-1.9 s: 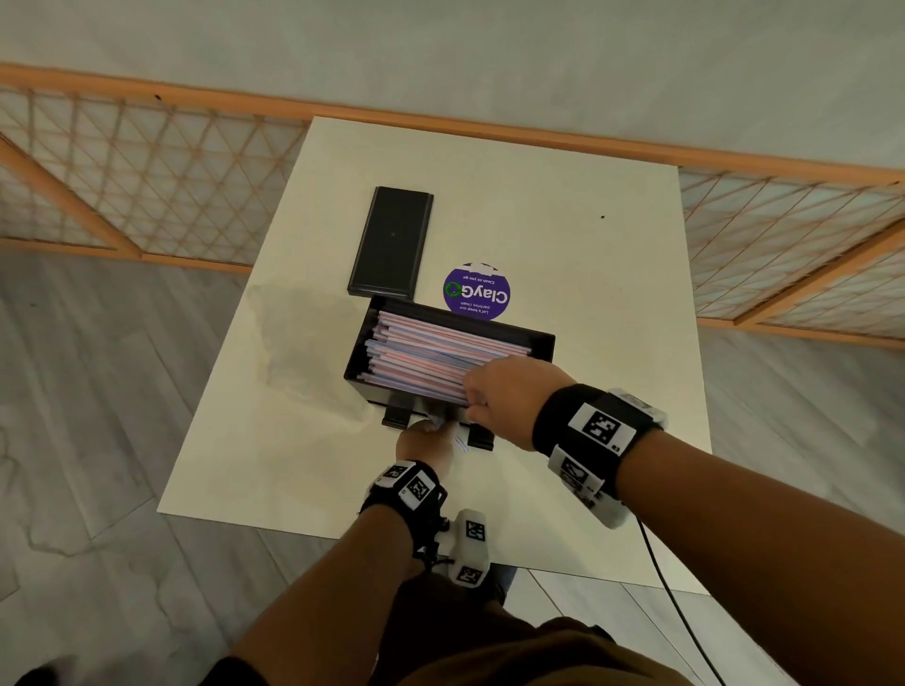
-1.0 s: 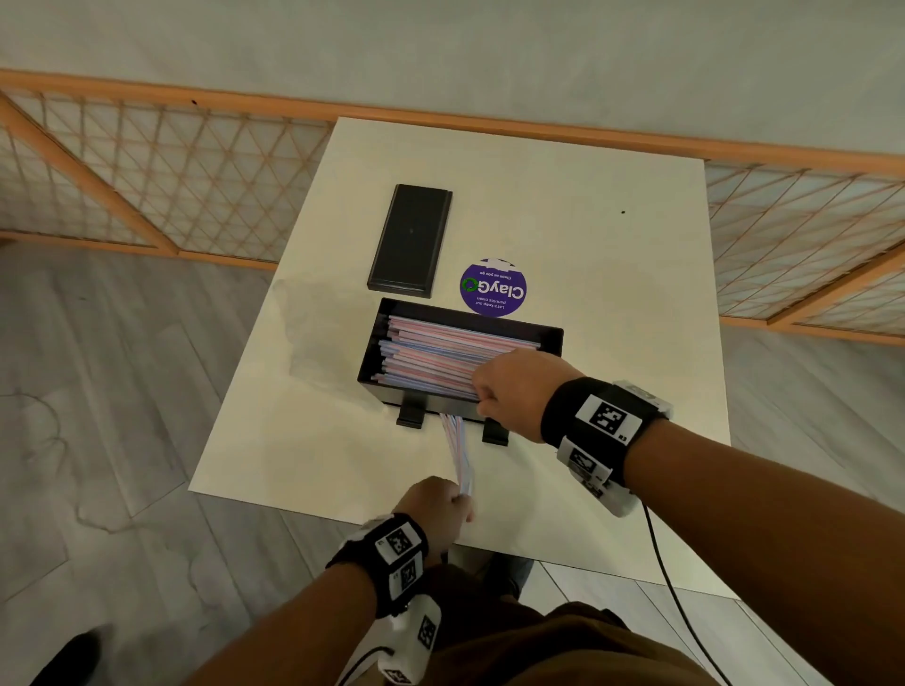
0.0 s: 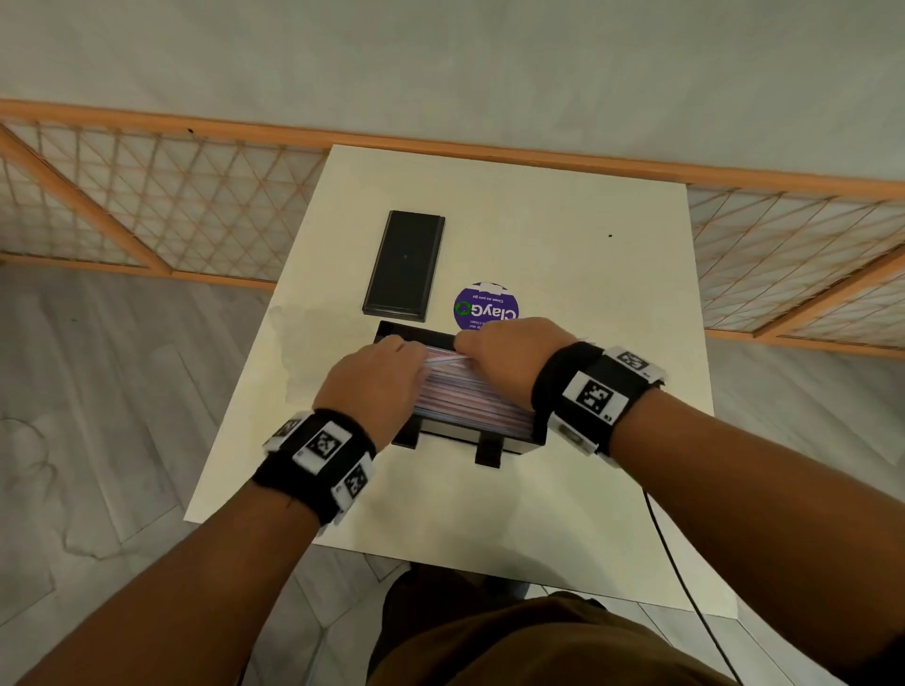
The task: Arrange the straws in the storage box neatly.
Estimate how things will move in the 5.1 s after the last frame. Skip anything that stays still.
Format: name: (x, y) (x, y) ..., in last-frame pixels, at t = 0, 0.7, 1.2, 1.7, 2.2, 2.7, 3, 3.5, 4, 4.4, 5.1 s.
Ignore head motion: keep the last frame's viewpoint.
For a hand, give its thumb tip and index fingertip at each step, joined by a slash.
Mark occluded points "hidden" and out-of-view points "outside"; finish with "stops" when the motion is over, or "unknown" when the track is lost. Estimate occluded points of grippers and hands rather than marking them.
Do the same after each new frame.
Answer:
black storage box: (460, 389) (454, 391) (456, 412) (446, 411) (440, 413) (434, 410) (434, 409) (433, 400) stops
large bundle of pink and blue straws: (457, 389) (452, 388) (447, 413) (446, 408) (442, 412) (439, 409) (439, 407) (432, 400) (435, 404) stops
left hand: (424, 368)/(422, 360) (408, 388)/(399, 374) (394, 410)/(393, 403) (452, 394)/(428, 400) (442, 382)/(412, 392) (432, 383)/(402, 399) (431, 380)/(384, 388) (442, 451)/(400, 371) (443, 453)/(411, 383) (456, 452)/(420, 379) (432, 409)/(414, 382)
right hand: (471, 360)/(465, 357) (501, 390)/(500, 377) (488, 406)/(485, 384) (482, 414)/(490, 389) (480, 409)/(479, 388) (474, 419)/(480, 382) (476, 412)/(468, 382) (433, 429)/(457, 381) (443, 434)/(451, 390) (406, 427)/(425, 395) (472, 407)/(462, 382)

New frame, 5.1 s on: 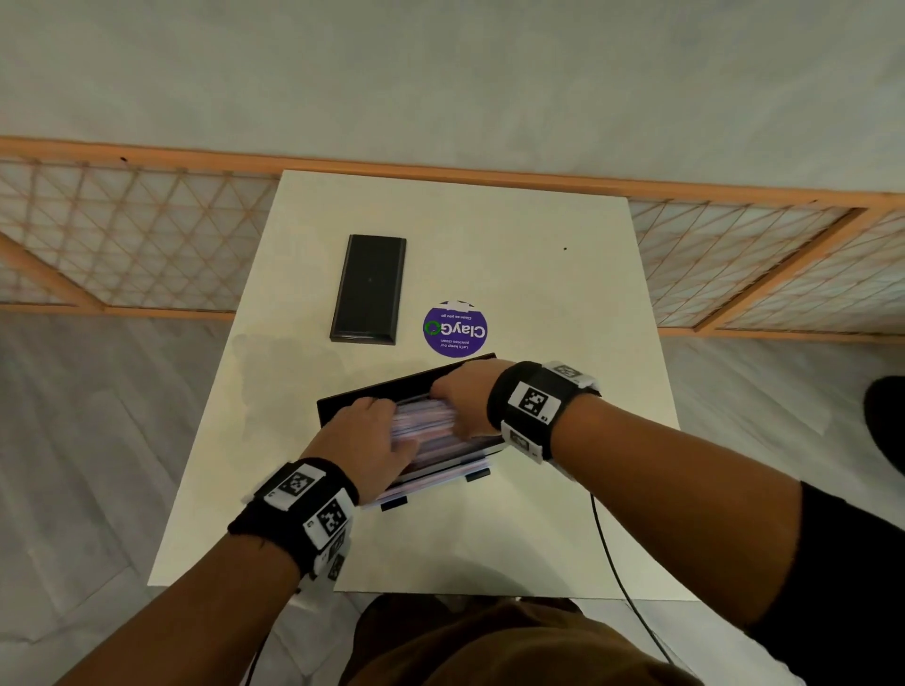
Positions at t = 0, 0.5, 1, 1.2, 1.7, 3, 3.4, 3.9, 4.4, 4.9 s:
black storage box: (416, 424) (415, 426) (415, 430) (416, 431) (419, 440) (417, 430) (421, 429) (442, 443) stops
large bundle of pink and blue straws: (423, 427) (423, 420) (424, 423) (424, 423) (412, 431) (428, 425) (428, 425) (428, 425) (441, 436) (448, 429)
small bunch of pastel straws: (428, 482) (428, 482) (428, 482) (428, 482) (428, 482) (424, 489) (423, 497) (438, 421) hidden hidden
left hand: (417, 435)/(396, 409) (418, 417)/(389, 422) (405, 411)/(380, 417) (399, 412)/(379, 417) (387, 422)/(373, 424) (345, 459)/(325, 409) (345, 437)/(328, 386) (360, 436)/(368, 399) (401, 429)/(383, 412) (440, 409)/(361, 395)
right hand: (457, 428)/(444, 404) (470, 412)/(471, 407) (481, 408)/(469, 400) (473, 421)/(460, 411) (425, 440)/(432, 445) (433, 484)/(435, 490) (440, 489)/(441, 496) (476, 422)/(463, 430) (482, 425)/(483, 438) (484, 418)/(485, 420)

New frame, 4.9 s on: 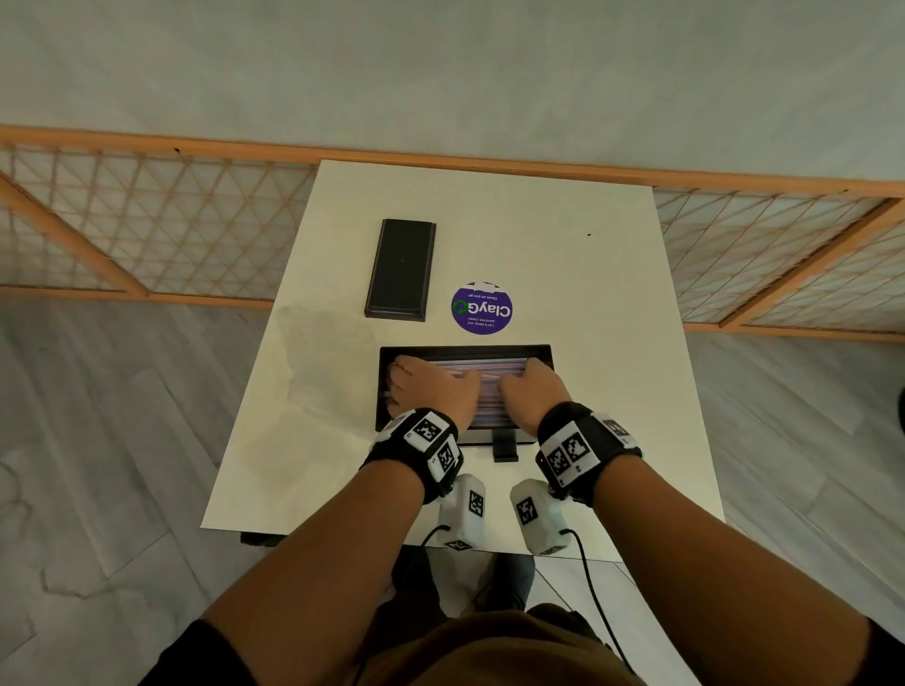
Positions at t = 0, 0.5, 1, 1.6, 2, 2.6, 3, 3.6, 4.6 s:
large bundle of pink and blue straws: (477, 392) (473, 391) (470, 387) (464, 389) (462, 386) (456, 390) stops
left hand: (469, 372)/(396, 358) (461, 363)/(395, 364) (461, 363)/(387, 365) (451, 366)/(393, 366) (449, 367)/(391, 365) (433, 361)/(390, 364) (435, 364)/(385, 365) (376, 344)/(375, 336) (407, 383)/(399, 362)
right hand: (511, 378)/(512, 381) (515, 376)/(515, 376) (514, 397)/(515, 360) (499, 389)/(499, 357) (495, 406)/(496, 375) (489, 396)/(493, 381) (497, 388)/(501, 384) (495, 378)/(491, 370) (483, 394)/(481, 380)

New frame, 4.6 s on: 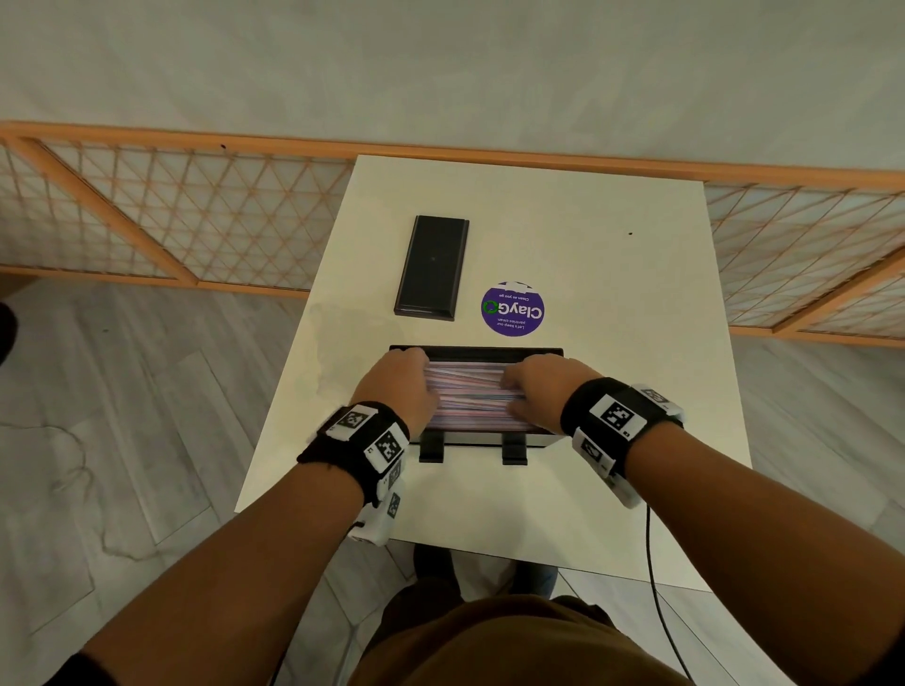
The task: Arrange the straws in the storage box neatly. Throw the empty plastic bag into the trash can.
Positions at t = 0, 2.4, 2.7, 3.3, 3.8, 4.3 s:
clear empty plastic bag: (348, 356) hidden (395, 337) (425, 326) (367, 351) (191, 408)

